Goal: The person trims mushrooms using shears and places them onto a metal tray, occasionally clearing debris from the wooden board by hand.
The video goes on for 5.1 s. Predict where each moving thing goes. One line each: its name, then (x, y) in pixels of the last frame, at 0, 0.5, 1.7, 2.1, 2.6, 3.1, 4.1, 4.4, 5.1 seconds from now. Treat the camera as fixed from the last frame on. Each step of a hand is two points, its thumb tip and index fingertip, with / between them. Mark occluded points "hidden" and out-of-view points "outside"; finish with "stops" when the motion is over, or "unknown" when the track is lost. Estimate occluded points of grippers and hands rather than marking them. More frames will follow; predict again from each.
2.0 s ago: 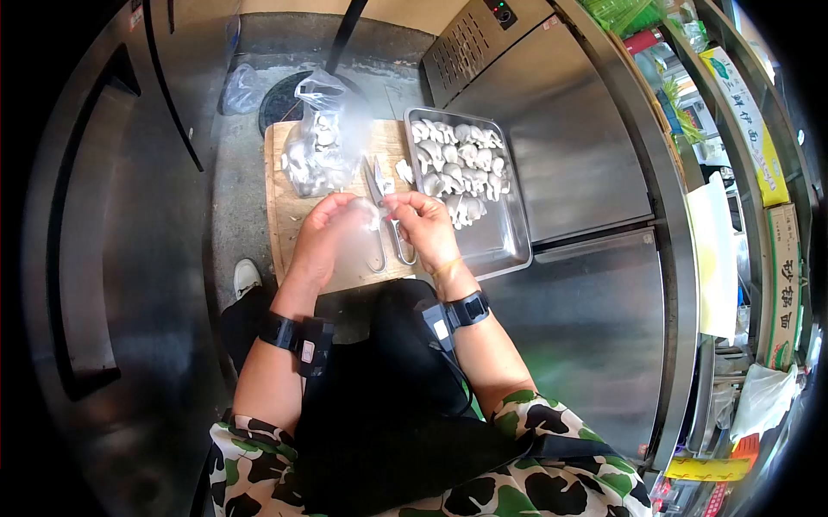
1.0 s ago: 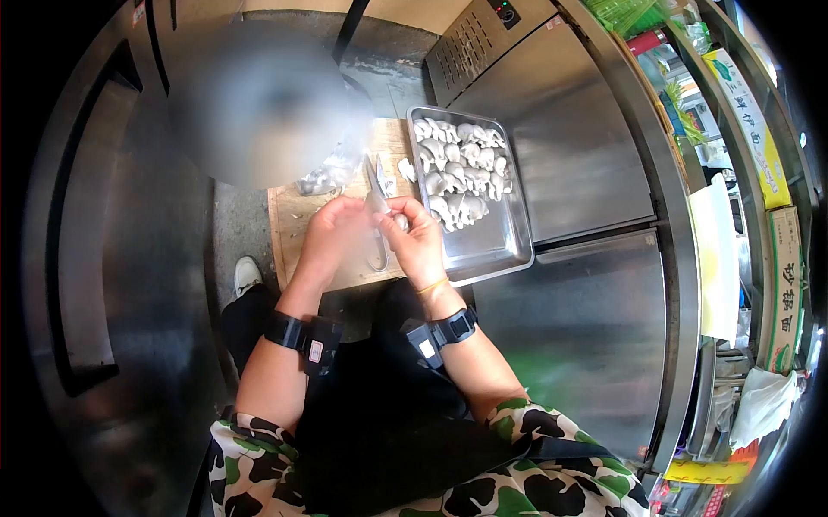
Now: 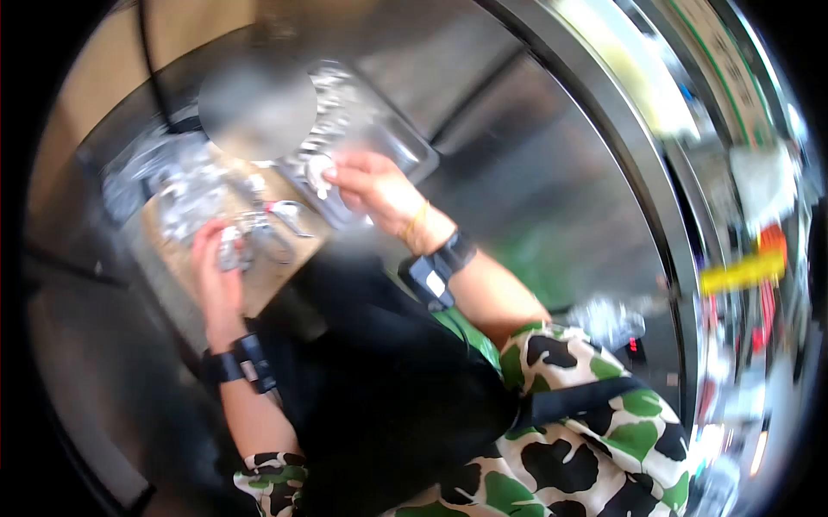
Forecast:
small oyster mushroom cluster: (232, 247) (219, 269) (239, 245) (261, 201) (254, 193) (246, 200) (227, 196) (226, 194) (224, 190)
single oyster mushroom: (320, 173) (564, 249) (429, 163) (367, 128) (324, 136) stops
left hand: (216, 235)/(219, 224) (210, 269)/(211, 250) (226, 246)/(232, 227) (253, 202)/(256, 184) (256, 199)/(255, 180) (247, 206)/(243, 187) (224, 200)/(223, 185) (226, 199)/(224, 190) (222, 194)/(222, 186)
right hand: (332, 172)/(331, 169) (535, 236)/(532, 234) (403, 160)/(404, 163) (363, 136)/(367, 138) (344, 139)/(341, 139) (255, 191)/(258, 193) (237, 188)/(243, 189) (237, 196)/(239, 193) (233, 190)/(237, 191)

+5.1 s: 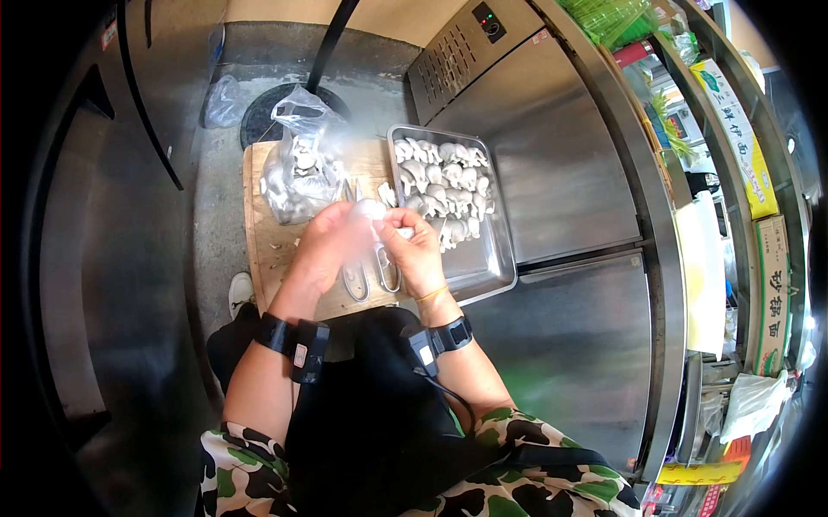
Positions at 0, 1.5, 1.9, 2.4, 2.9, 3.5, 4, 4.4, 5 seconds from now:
small oyster mushroom cluster: (369, 213) (354, 213) (353, 211) (361, 214) (337, 199) (364, 210) (432, 207) (478, 225) (463, 221)
white mushroom trimmings: (405, 233) (398, 237) (411, 237) (409, 232) (404, 234) (401, 238) (462, 287) (502, 319) (545, 354)
left hand: (366, 217)/(366, 207) (359, 218)/(352, 200) (357, 215)/(352, 199) (367, 222)/(366, 209) (336, 203)/(338, 193) (361, 217)/(361, 208) (365, 216)/(369, 212) (359, 215)/(362, 212) (314, 216)/(332, 208)
right hand: (379, 223)/(380, 224) (369, 228)/(374, 227) (385, 229)/(387, 235) (380, 224)/(380, 217) (408, 209)/(406, 211) (373, 231)/(373, 230) (443, 225)/(443, 225) (482, 233)/(484, 240) (557, 342)/(548, 335)

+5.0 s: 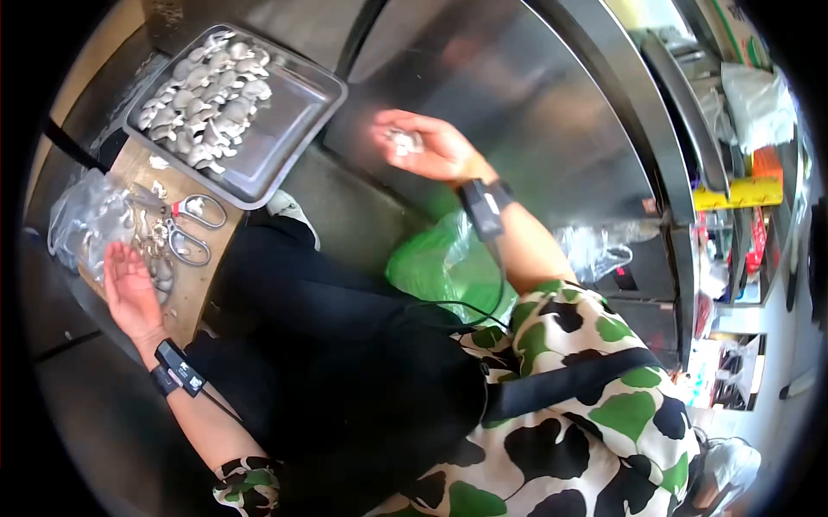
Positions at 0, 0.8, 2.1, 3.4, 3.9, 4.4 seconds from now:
kitchen shears with grey and red handles: (168, 215) (168, 215) (168, 215) (165, 211) (156, 237) (167, 281)
grey-capped oyster mushroom cluster: (159, 273) (159, 273) (152, 279) (121, 287) (112, 300) (107, 297)
white mushroom trimmings: (404, 141) (105, 232) (137, 273) hidden hidden hidden
left hand: (110, 269)/(115, 244) (125, 353)/(121, 338) (121, 350)/(117, 336) (111, 307)/(122, 289) (114, 313)/(104, 304) (108, 303)/(90, 302)
right hand: (407, 117)/(385, 118) (84, 229)/(83, 236) (141, 275)/(134, 264) (186, 226)/(185, 217) (161, 264)/(159, 244) (169, 308)/(173, 274)

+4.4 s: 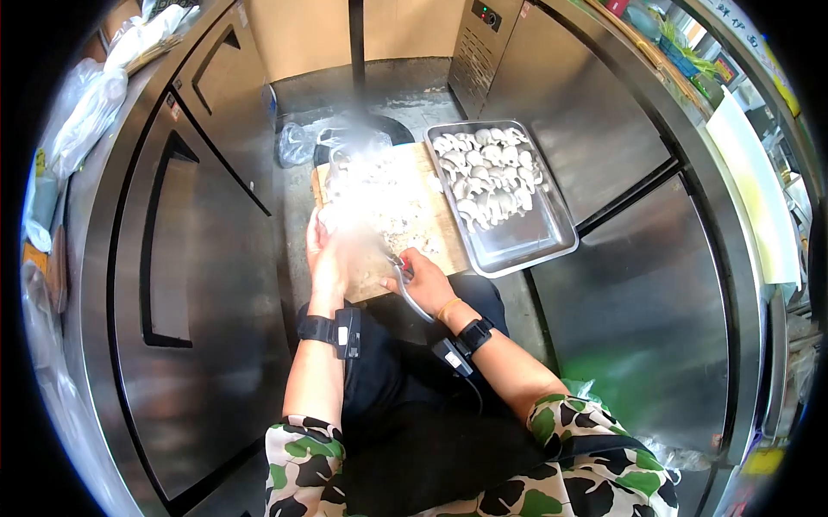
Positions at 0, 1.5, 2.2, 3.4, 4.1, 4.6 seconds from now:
kitchen shears with grey and red handles: (396, 265) (403, 281) (403, 277) (379, 260) stops
grey-capped oyster mushroom cluster: (336, 221) (383, 234) (369, 230) (312, 238) stops
left hand: (341, 227)/(321, 207) (382, 242)/(373, 220) (367, 239)/(360, 223) (305, 231)/(310, 228) (308, 232)/(316, 228) (303, 235)/(309, 231)
right hand: (386, 282)/(406, 267) (399, 273)/(407, 274) (397, 269)/(407, 268) (427, 239)/(424, 230) (399, 204)/(394, 199) (361, 229)/(358, 223)

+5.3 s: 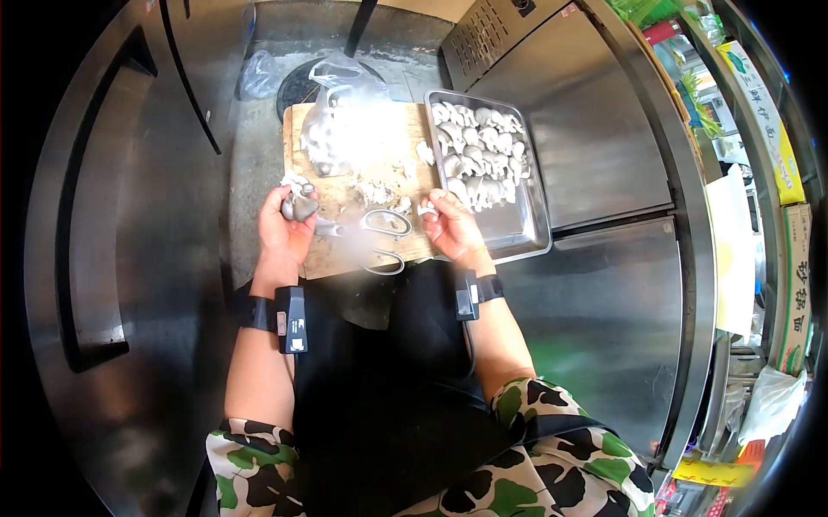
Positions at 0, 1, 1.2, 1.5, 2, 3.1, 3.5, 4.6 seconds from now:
grey-capped oyster mushroom cluster: (299, 199) (305, 198) (302, 199) (302, 200) (302, 196) (295, 197) (322, 190) (333, 188)
left hand: (286, 185)/(296, 182) (292, 183)/(301, 181) (289, 185)/(298, 180) (288, 185)/(298, 182) (291, 186)/(298, 181) (284, 186)/(290, 180) (327, 186)/(330, 181) (344, 201)/(350, 195)
right hand: (437, 194)/(435, 195) (396, 225)/(401, 223) (393, 218)/(398, 217) (395, 214)/(392, 213) (399, 146)/(393, 148) (344, 245)/(343, 242) (351, 212)/(356, 192) (379, 182)/(384, 172)

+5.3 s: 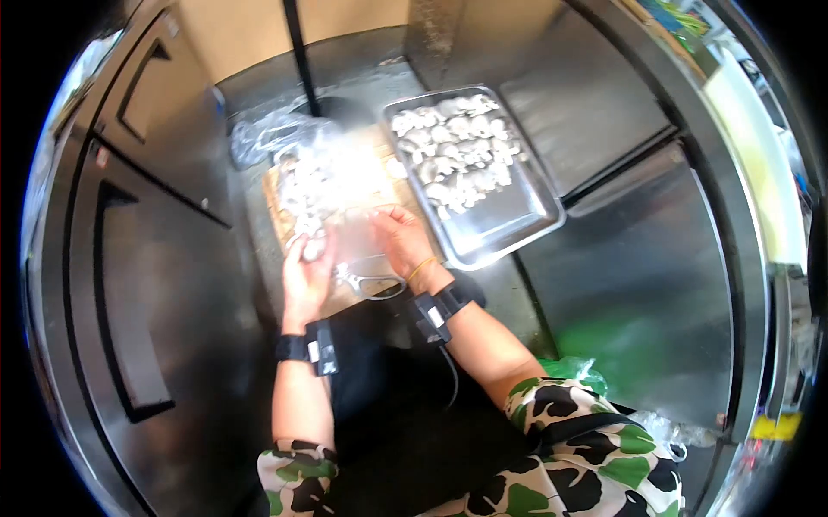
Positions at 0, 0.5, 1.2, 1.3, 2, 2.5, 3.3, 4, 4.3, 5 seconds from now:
grey-capped oyster mushroom cluster: (312, 239) (321, 237) (317, 234) (318, 235) (324, 230) (332, 229) (333, 232) (329, 233) (332, 228) (338, 230)
small oyster mushroom piece: (376, 217) (517, 184) (503, 177) (503, 177) (503, 177) (503, 177) (503, 177) hidden hidden hidden
small white oyster mushroom: hidden hidden hidden hidden hidden hidden (325, 222) (521, 169) (514, 173) (481, 179)
left hand: (303, 235)/(308, 225) (309, 233)/(315, 226) (321, 230)/(324, 217) (318, 230)/(323, 216) (326, 235)/(323, 213) (330, 234)/(330, 216) (327, 237)/(334, 219) (323, 233)/(326, 215) (326, 229)/(325, 212) (340, 239)/(339, 215)
right hand: (374, 212)/(374, 212) (521, 178)/(521, 182) (408, 213)/(408, 204) (357, 240)/(360, 220) (352, 219)/(355, 213) (351, 228)/(345, 215) (355, 218)/(357, 211) (527, 170)/(527, 175) (521, 170)/(519, 176) (354, 231)/(350, 216)

